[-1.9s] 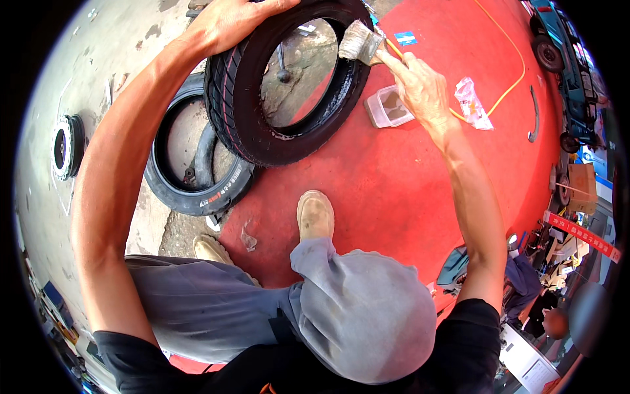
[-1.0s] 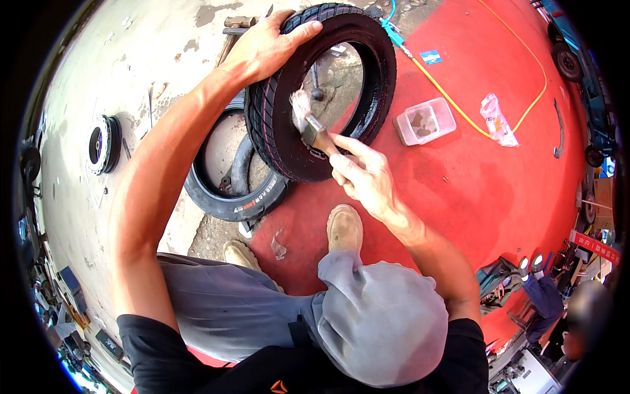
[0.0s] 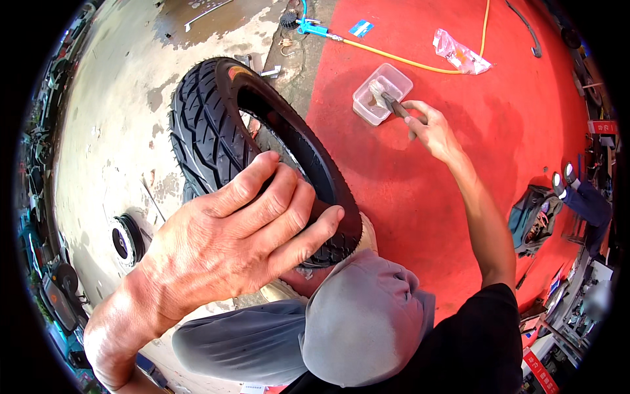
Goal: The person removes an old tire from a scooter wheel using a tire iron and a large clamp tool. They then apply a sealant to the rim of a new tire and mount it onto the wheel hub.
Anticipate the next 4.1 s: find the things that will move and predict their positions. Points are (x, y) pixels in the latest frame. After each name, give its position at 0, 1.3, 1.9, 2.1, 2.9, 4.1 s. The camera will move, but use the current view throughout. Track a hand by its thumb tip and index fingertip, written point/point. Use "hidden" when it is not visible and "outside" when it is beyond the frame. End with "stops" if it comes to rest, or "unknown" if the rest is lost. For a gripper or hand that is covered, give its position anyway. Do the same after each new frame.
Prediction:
new black treaded tire: (261, 158) (255, 124) (247, 131) stops
wooden-handled paintbrush: (390, 101) (257, 105) (319, 107) (308, 75) (268, 95) (346, 125)
left hand: (270, 224)/(331, 197) (216, 74)/(196, 64) (208, 79)/(191, 65) (210, 77)/(193, 63) (209, 81)/(192, 68) (217, 83)/(194, 66)
right hand: (412, 117)/(410, 105) (279, 131)/(272, 94) (353, 121)/(328, 111) (348, 90)/(325, 82) (290, 113)/(274, 105) (373, 140)/(362, 124)

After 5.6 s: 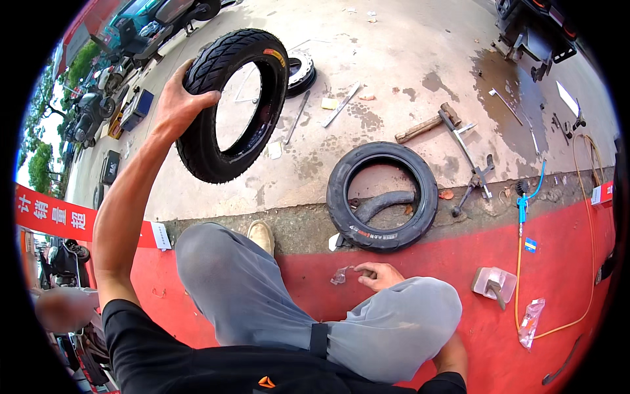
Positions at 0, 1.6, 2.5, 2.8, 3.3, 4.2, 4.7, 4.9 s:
new black treaded tire: (234, 105) (228, 87) (252, 99) (251, 95) (294, 90) (302, 95) (259, 95) (233, 92)
black wheel hub with brake disc: (297, 73) (297, 73) (297, 73) (290, 73) (296, 79) (301, 70) (289, 63) (282, 58)
left hand: (215, 94)/(193, 60) (219, 87)/(217, 68) (244, 78)/(244, 80) (270, 69)/(269, 64) (278, 72)/(274, 73) (304, 71)/(308, 55) (287, 59)/(292, 52) (260, 51)/(266, 47)
right hand: (362, 278)/(357, 268) (304, 79)/(303, 82) (255, 87)/(284, 84) (256, 102)/(283, 85) (282, 93)/(329, 84) (300, 88)/(348, 84) (249, 98)/(301, 78) (225, 97)/(268, 77)

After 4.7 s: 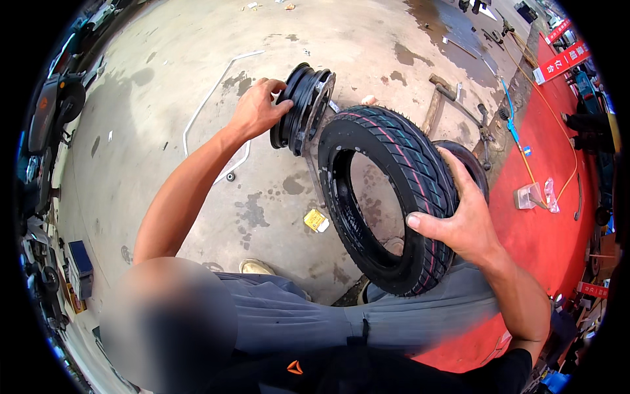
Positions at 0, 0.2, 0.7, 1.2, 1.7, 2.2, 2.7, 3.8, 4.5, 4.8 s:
new black treaded tire: (387, 199) (343, 221) (221, 201) (218, 188) (221, 199) (244, 161) (229, 142) (231, 140) (241, 144) (240, 139)
black wheel hub with brake disc: (303, 108) (297, 105) (297, 105) (301, 106) (318, 135) (315, 144) (276, 123) (257, 130) (263, 135) (269, 127)
left hand: (287, 102)/(280, 87) (253, 108)/(247, 96) (207, 188)/(172, 160) (196, 176)/(171, 140) (209, 169)/(182, 132) (238, 129)/(203, 97) (225, 121)/(190, 104) (229, 132)/(193, 112) (232, 150)/(187, 114) (231, 158)/(178, 124)
right hand: (408, 219)/(437, 148) (362, 246)/(377, 162) (260, 223)/(240, 181) (299, 86)/(311, 98) (333, 120)/(331, 119) (331, 124)/(319, 122) (284, 110)/(290, 118) (258, 140)/(274, 135) (245, 159)/(270, 148) (245, 147)/(271, 141)

